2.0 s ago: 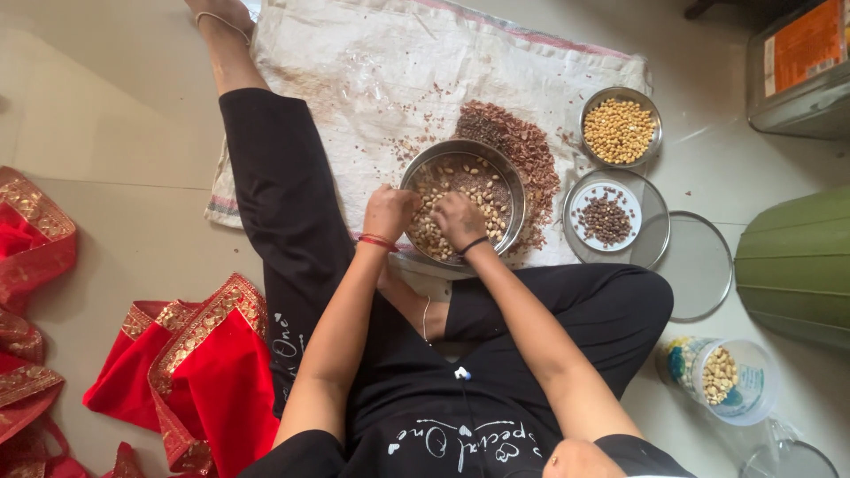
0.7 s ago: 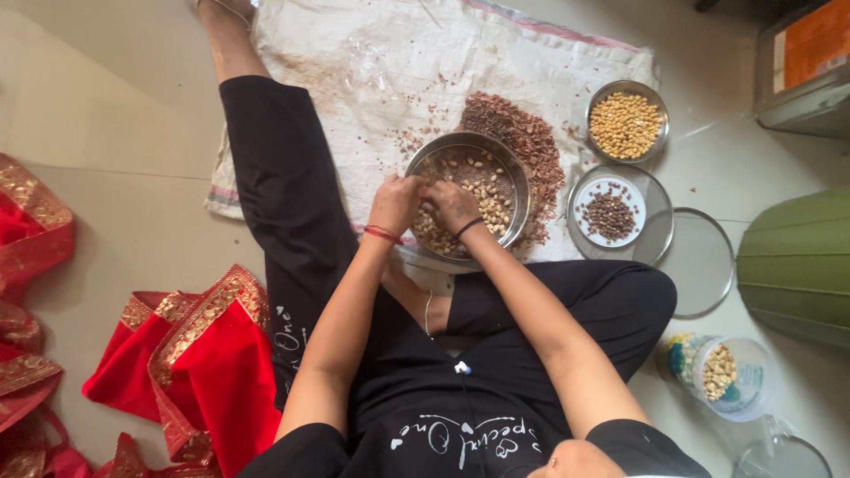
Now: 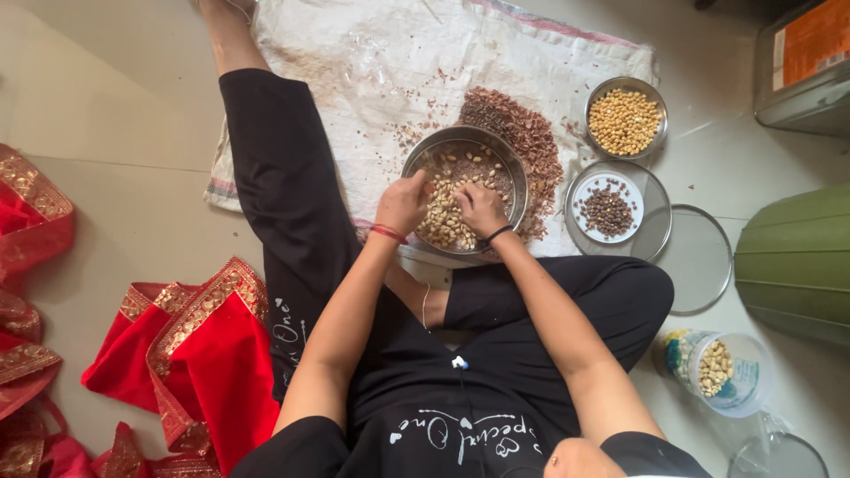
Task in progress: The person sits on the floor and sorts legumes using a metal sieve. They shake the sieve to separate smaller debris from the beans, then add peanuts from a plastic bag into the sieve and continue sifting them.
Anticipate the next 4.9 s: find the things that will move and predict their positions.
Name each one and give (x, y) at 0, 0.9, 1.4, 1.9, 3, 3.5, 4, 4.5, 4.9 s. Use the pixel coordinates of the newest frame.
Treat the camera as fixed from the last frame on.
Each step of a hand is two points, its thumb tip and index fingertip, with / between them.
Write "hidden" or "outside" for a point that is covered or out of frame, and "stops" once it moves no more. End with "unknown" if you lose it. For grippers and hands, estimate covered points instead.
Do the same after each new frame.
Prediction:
left hand: (428, 187)/(424, 184) (436, 190)/(428, 191) (395, 162)/(438, 177) (384, 156)/(420, 156) (411, 159)/(432, 165) (417, 160)/(435, 167) stops
right hand: (456, 193)/(458, 194) (450, 213)/(450, 207) (455, 199)/(455, 194) (436, 220)/(433, 214) (464, 224)/(467, 219) (467, 216)/(473, 215) (457, 206)/(463, 201) (480, 202)/(479, 197) (483, 210)/(492, 188)

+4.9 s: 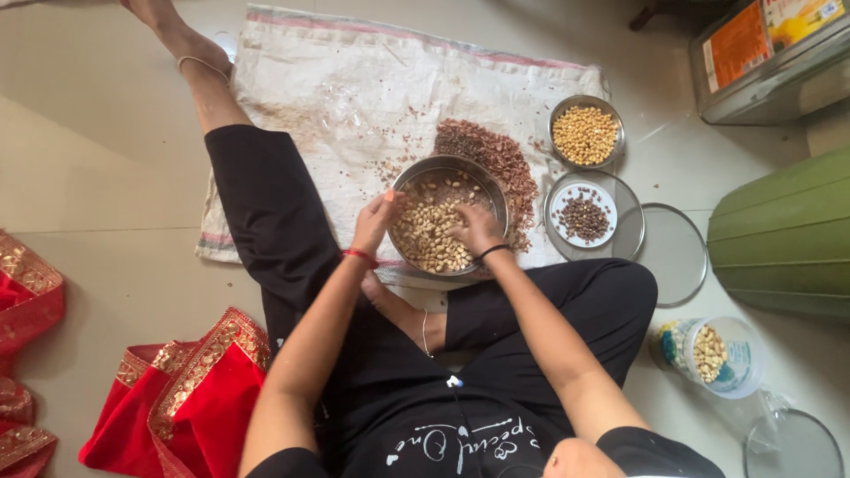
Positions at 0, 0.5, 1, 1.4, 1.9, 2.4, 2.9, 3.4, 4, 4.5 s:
right hand: (451, 230)/(456, 209) (458, 223)/(445, 215) (467, 213)/(470, 211) (473, 201)/(477, 202) (478, 229)/(481, 226) (477, 216)/(475, 210) (460, 233)/(463, 231) (444, 226)/(450, 226) (429, 230)/(433, 228) (429, 229)/(431, 229)

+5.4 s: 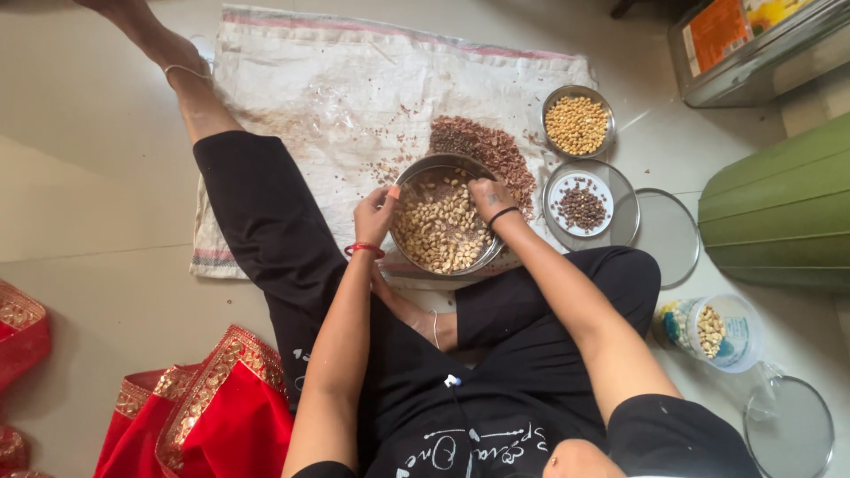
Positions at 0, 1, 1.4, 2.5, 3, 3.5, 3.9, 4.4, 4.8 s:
left hand: (396, 189)/(395, 188) (385, 188)/(390, 190) (389, 188)/(390, 189) (388, 195)/(375, 184) (398, 201)/(389, 188) (393, 189)/(387, 176) stops
right hand: (475, 191)/(474, 191) (469, 182)/(476, 183) (459, 201)/(460, 195) (462, 214)/(461, 213) (473, 196)/(463, 187) (430, 244)/(424, 231) (444, 232)/(439, 227) (424, 250)/(427, 250) (402, 244)/(401, 236)

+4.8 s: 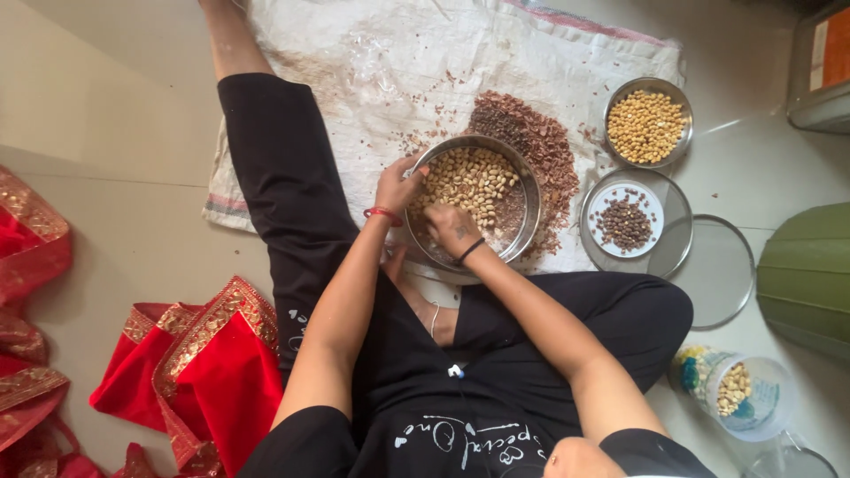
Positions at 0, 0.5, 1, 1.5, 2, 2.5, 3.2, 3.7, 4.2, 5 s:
round metal sieve with peanuts: (471, 204) (472, 201) (470, 200) (469, 201) (466, 202) (474, 200) (468, 157) (452, 157) stops
left hand: (425, 169)/(423, 152) (424, 166)/(421, 150) (422, 165)/(420, 148) (422, 166)/(420, 150) (421, 161)/(419, 151) (428, 166)/(424, 150) (406, 142)/(409, 136) (372, 136)/(395, 130) (374, 138)/(399, 131) (369, 132)/(391, 120)
right hand: (429, 225)/(430, 215) (437, 221)/(437, 217) (428, 233)/(431, 226) (441, 216)/(448, 216) (465, 222)/(453, 218) (498, 196)/(481, 175) (539, 152)/(535, 141) (520, 156)/(525, 138) (531, 163)/(525, 142) (525, 168)/(529, 139)

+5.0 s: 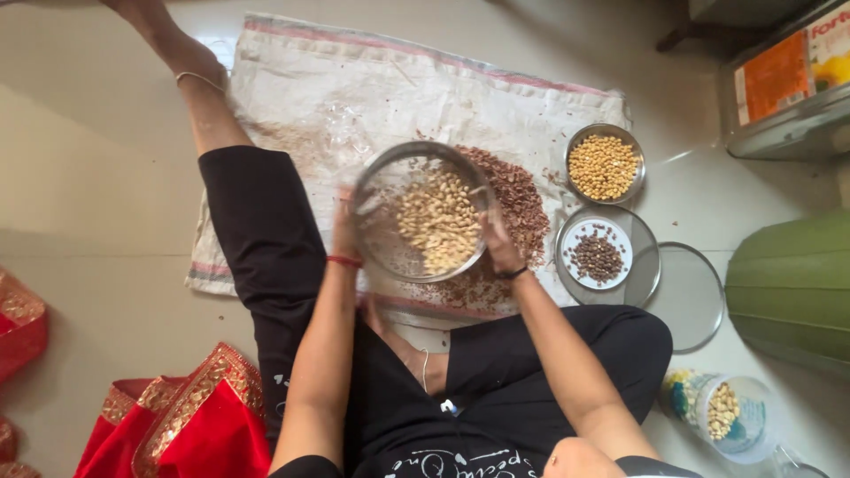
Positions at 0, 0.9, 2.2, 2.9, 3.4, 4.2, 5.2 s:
round metal sieve with peanuts: (422, 212) (433, 206) (428, 208) (432, 223) (434, 220) stops
left hand: (345, 192)/(364, 180) (368, 205)/(369, 181) (371, 199)/(370, 184) (382, 205)/(382, 186) stops
right hand: (490, 213)/(491, 188) (515, 196)/(491, 185) (479, 208)/(490, 195) (458, 260)/(460, 254) (445, 243)/(449, 244) (430, 249)/(435, 247) (427, 204)/(431, 202)

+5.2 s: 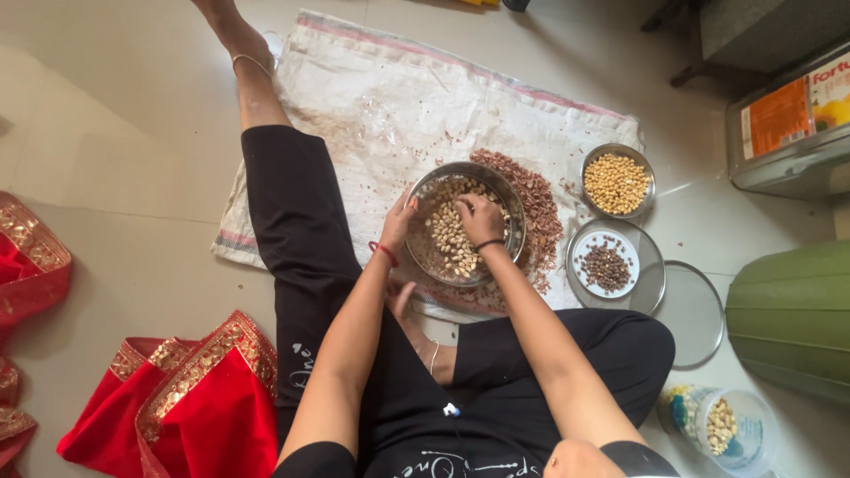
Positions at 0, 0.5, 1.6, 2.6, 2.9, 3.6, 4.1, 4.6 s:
right hand: (457, 203)/(459, 202) (448, 240)/(450, 237) (491, 211)/(492, 209) (489, 205)/(495, 208) (483, 208)/(480, 199) (487, 199)/(484, 200) (486, 186)/(485, 191) (491, 231)/(492, 233)

